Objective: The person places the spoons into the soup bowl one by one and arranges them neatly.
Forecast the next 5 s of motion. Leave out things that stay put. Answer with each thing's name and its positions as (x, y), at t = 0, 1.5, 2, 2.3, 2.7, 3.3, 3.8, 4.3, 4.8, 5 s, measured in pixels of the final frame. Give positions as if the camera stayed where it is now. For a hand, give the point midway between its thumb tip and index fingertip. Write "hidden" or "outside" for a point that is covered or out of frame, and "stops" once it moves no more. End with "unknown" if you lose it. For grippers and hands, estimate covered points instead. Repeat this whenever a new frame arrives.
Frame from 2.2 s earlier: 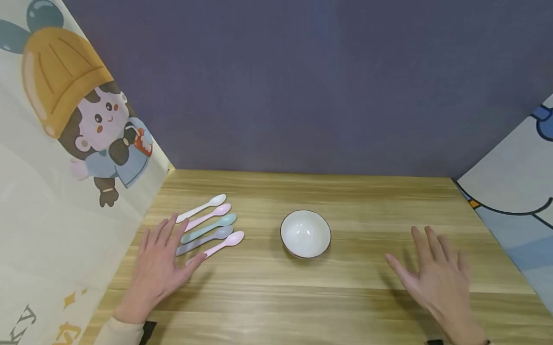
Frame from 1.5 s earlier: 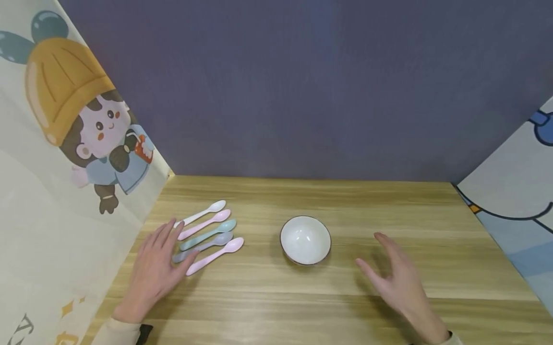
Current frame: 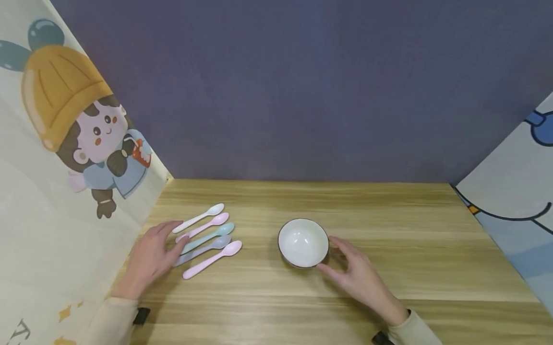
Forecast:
left hand: (184, 231) (182, 213) (193, 214) (196, 216) (195, 220) stops

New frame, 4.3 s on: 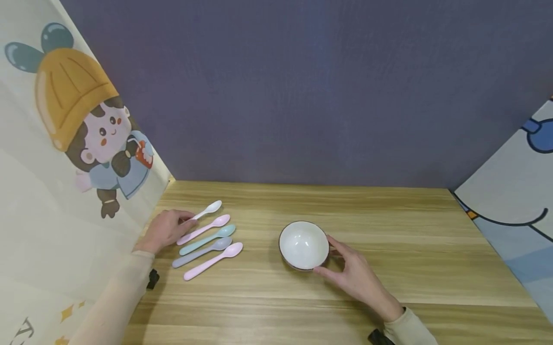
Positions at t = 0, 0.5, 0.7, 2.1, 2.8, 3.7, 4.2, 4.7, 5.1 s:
white plastic spoon: (200, 215) (202, 215) (202, 216) (212, 223) (216, 224) (223, 224) (227, 224) (235, 226) (240, 227)
left hand: (196, 221) (198, 221) (198, 221) (208, 225) (211, 225) (218, 227) (223, 227) (230, 228) (235, 229)

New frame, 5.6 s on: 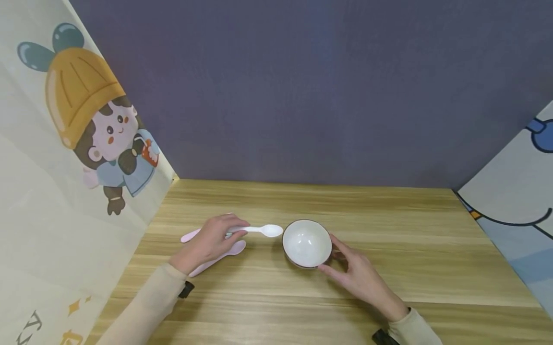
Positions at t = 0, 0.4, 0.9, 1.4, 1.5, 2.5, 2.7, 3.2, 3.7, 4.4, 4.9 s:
white plastic spoon: (255, 229) (261, 232) (267, 232) (274, 234) (276, 236) (292, 243) (294, 243) (292, 247) stops
left hand: (249, 232) (256, 234) (262, 234) (269, 236) (271, 237) (289, 244) (290, 245) (292, 248) (295, 252) (294, 251) (290, 249)

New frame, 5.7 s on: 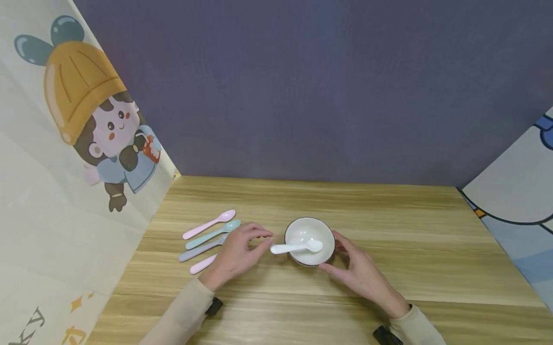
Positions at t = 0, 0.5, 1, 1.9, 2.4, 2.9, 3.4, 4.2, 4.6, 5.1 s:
left hand: (275, 241) (263, 241) (251, 235) (228, 232) (215, 229) (202, 224) (202, 226) (203, 224) (202, 227) (201, 231)

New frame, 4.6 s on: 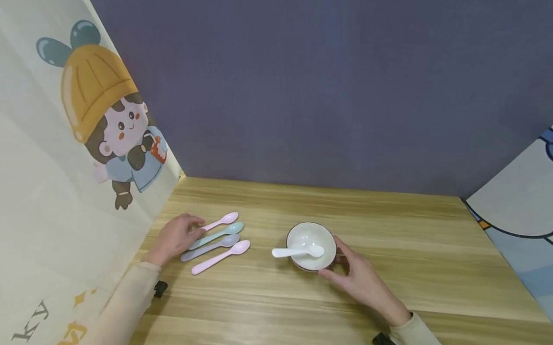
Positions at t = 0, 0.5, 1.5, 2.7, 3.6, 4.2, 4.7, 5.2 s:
pink plastic spoon: (213, 224) (212, 225) (209, 224) (215, 223) (229, 225) (232, 226) (237, 227) (244, 229)
left hand: (205, 228) (203, 231) (198, 230) (205, 229) (218, 229) (222, 231) (227, 231) (233, 234)

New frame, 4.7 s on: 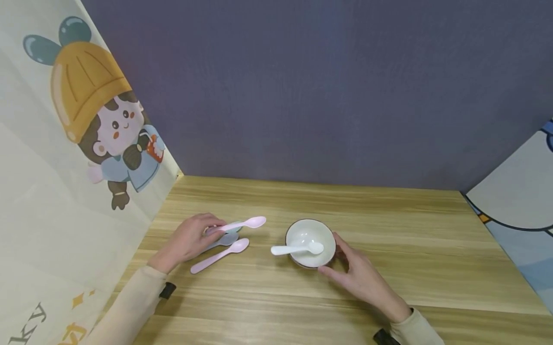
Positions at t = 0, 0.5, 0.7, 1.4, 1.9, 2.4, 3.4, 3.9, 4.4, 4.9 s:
pink plastic spoon: (236, 225) (243, 228) (245, 228) (254, 231) (262, 232) (270, 232) (285, 237) (290, 239) (294, 241) (296, 243)
left hand: (226, 230) (231, 232) (234, 234) (241, 235) (249, 236) (258, 235) (274, 240) (280, 241) (286, 243) (291, 246)

